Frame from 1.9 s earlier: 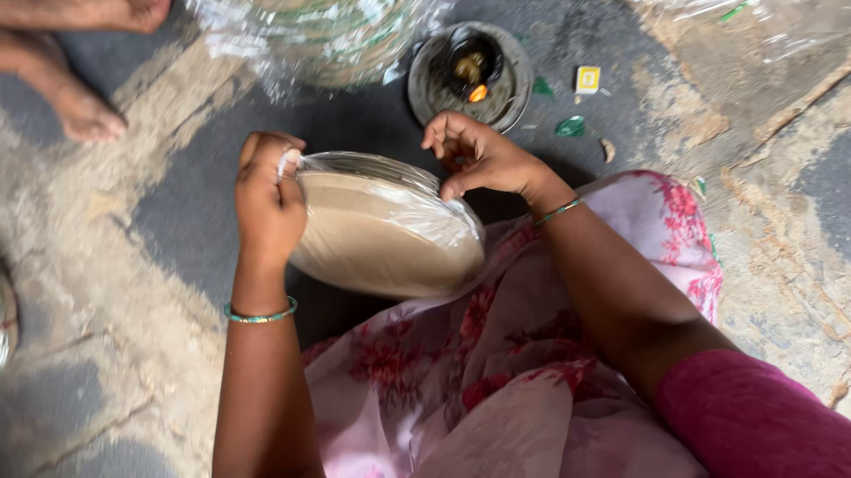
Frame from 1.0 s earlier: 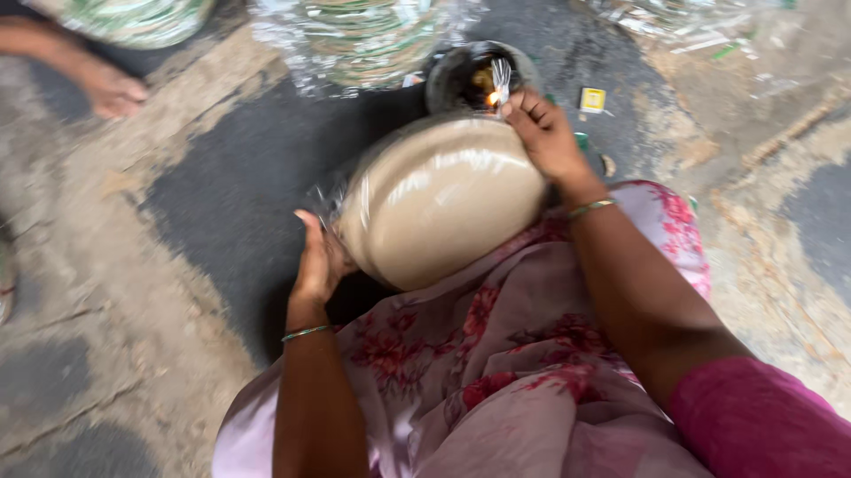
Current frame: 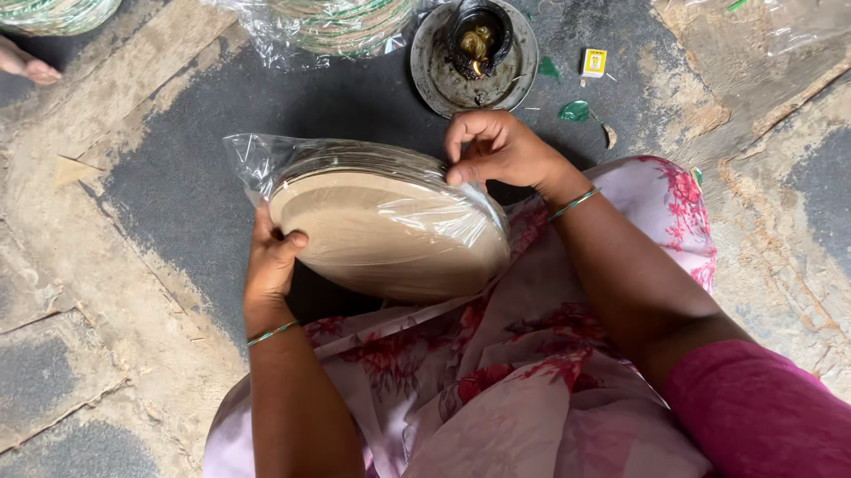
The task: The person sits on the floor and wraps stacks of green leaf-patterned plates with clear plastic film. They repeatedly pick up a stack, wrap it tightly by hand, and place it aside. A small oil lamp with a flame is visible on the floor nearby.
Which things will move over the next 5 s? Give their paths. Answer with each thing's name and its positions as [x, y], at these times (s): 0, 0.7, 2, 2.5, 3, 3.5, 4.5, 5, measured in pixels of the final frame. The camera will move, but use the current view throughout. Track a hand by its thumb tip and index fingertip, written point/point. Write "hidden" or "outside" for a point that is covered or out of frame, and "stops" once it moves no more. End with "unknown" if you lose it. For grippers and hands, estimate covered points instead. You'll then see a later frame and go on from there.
plastic-wrapped stack of green leaf-patterned plates: [386, 222] [352, 176] [234, 70] [392, 191] [412, 186] [394, 237] [364, 191] [174, 271]
left hand: [303, 234]/[276, 182] [353, 246]/[286, 226] [149, 255]/[144, 243] [279, 161]/[282, 166] [302, 139]/[301, 144] [361, 150]/[355, 150] [313, 207]/[255, 152] [263, 290]/[212, 250]
right hand: [446, 175]/[455, 161] [458, 104]/[424, 109] [420, 114]/[418, 125] [461, 109]/[456, 104] [479, 102]/[486, 88] [395, 169]/[387, 160] [470, 130]/[433, 103] [280, 261]/[272, 236]

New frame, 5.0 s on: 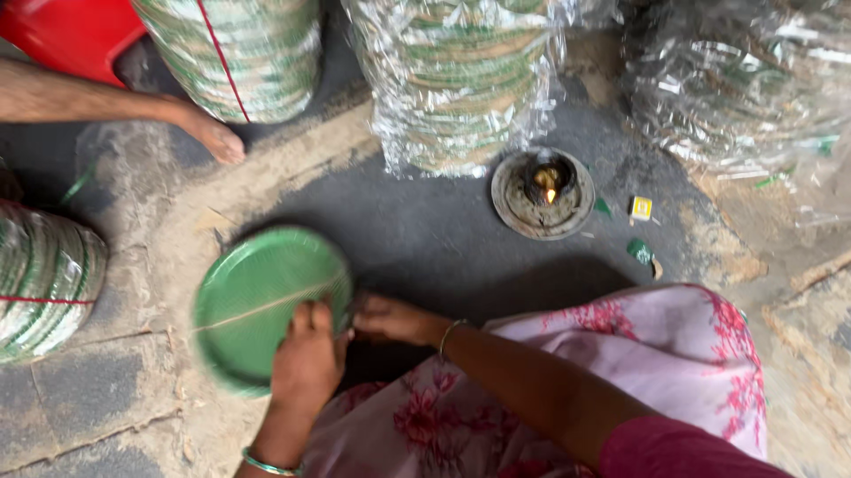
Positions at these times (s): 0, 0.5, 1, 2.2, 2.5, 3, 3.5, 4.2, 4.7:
plastic-wrapped stack of green leaf-patterned plates: [270, 308] [245, 312] [217, 317] stops
plastic-wrapped stack of green leaf-patterned plates: hidden outside [547, 33] [388, 265] [384, 257] [336, 178] [456, 286] [457, 294] [467, 293]
left hand: [350, 328]/[326, 285] outside outside [358, 334]/[360, 342] [331, 326]/[330, 328] [274, 267]/[269, 255] [392, 230]/[390, 229] [401, 234]/[411, 221] [367, 254]/[373, 263]
right hand: [358, 317]/[355, 297] [511, 190]/[495, 181] [656, 81]/[669, 38] [449, 311]/[460, 321] [484, 267]/[481, 261] [476, 227]/[467, 233] [517, 231]/[514, 227] [488, 260]/[480, 241] [510, 222]/[505, 226]

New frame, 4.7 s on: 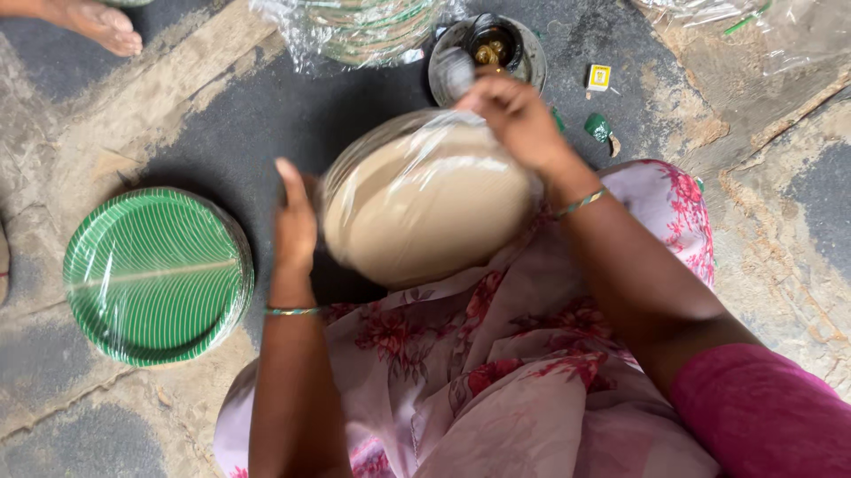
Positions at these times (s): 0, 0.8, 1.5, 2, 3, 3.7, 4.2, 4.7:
plastic-wrapped stack of green leaf-patterned plates: [428, 199] [387, 197] [339, 171] [389, 327] [445, 167] [416, 231] [417, 164] [344, 188]
left hand: [300, 172]/[313, 178] [324, 225]/[288, 179] [324, 273]/[310, 272] [154, 298]/[148, 293] [341, 122]/[341, 131] [384, 134]/[379, 136] [346, 193]/[341, 192] [306, 240]/[215, 185]
right hand: [468, 106]/[462, 112] [475, 156]/[474, 133] [447, 204]/[454, 206] [510, 122]/[495, 107] [503, 88]/[518, 77] [412, 162]/[410, 157] [486, 97]/[486, 100] [478, 153]/[447, 123]

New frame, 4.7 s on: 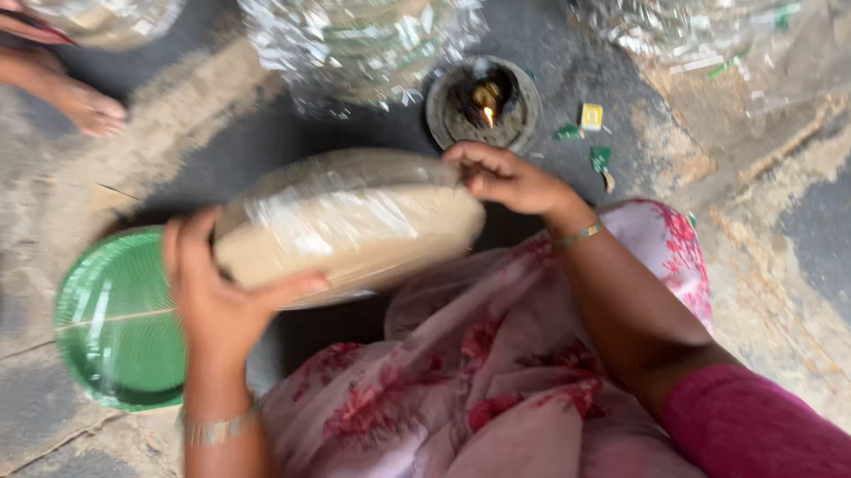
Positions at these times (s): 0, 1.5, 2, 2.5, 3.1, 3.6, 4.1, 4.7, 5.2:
plastic-wrapped stack of green leaf-patterned plates: [348, 228] [98, 334] stops
plastic-wrapped stack of green leaf-patterned plates: hidden [325, 90] [288, 183] [309, 202] [361, 317] [306, 231] [422, 221] [401, 234] [395, 263]
left hand: [313, 275]/[229, 227] outside [251, 327]/[206, 326] [303, 278]/[304, 278] [167, 366]/[164, 364] [204, 276]/[193, 266] [345, 147]/[343, 156] [322, 161]/[326, 154] [278, 197]/[286, 200]
right hand: [474, 188]/[444, 161] outside [432, 209]/[426, 173] [387, 227]/[401, 222] [476, 176]/[461, 161] [429, 199]/[413, 199] [479, 146]/[477, 138] [455, 196]/[447, 166] [390, 205]/[386, 201]

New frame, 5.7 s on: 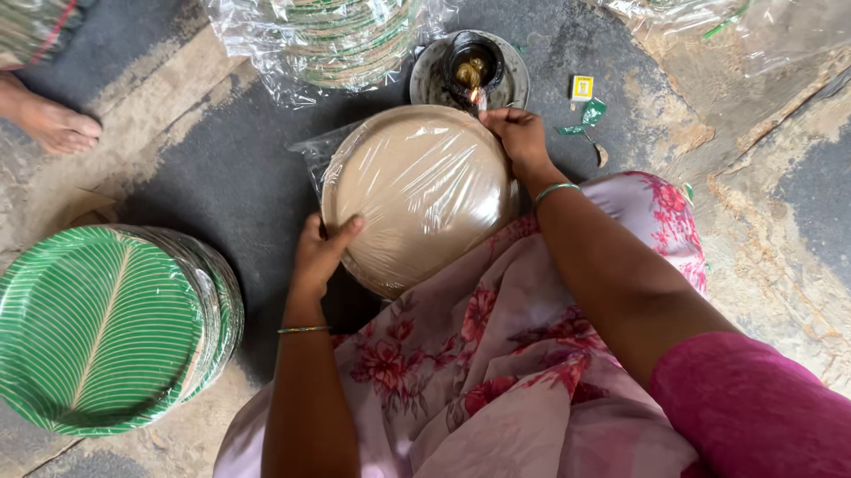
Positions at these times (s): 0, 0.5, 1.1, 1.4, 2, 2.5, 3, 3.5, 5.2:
plastic-wrapped stack of green leaf-patterned plates: [416, 199] [367, 212] [341, 176] [329, 195] [339, 231] [417, 191] [384, 217] [411, 218] [4, 336]
left hand: [358, 219]/[337, 212] [322, 248]/[261, 206] [324, 270]/[317, 253] [287, 284]/[284, 285] [215, 215]/[221, 222] [319, 144]/[319, 153] [275, 157]/[281, 154] [291, 151]/[296, 159] outside
right hand: [484, 115]/[484, 117] [468, 173]/[450, 143] [447, 204]/[449, 201] [489, 178]/[488, 173] [430, 149]/[429, 152] [475, 108]/[484, 101] [442, 165]/[433, 144] [430, 131]/[429, 131] outside

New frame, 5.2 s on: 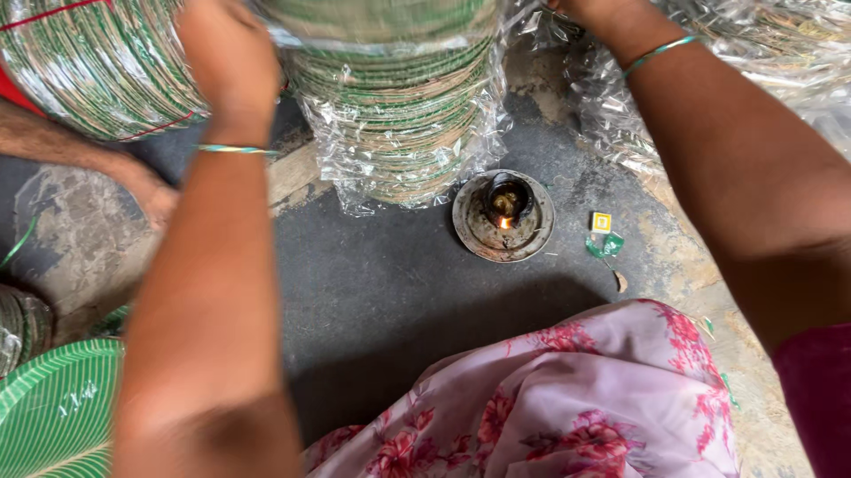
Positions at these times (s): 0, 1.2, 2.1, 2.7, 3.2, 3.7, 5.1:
plastic-wrapped stack of green leaf-patterned plates: [386, 24] [369, 281] [415, 380] [412, 275] [436, 313] [454, 307] [442, 298]
left hand: outside/[227, 3] [342, 368]/[279, 348] [255, 419]/[253, 411] unknown
right hand: [557, 15]/[562, 6] [455, 320]/[477, 258] [555, 319]/[528, 297] [450, 271]/[445, 266] [504, 253]/[504, 249] [516, 258]/[523, 240] [517, 233]/[514, 233]

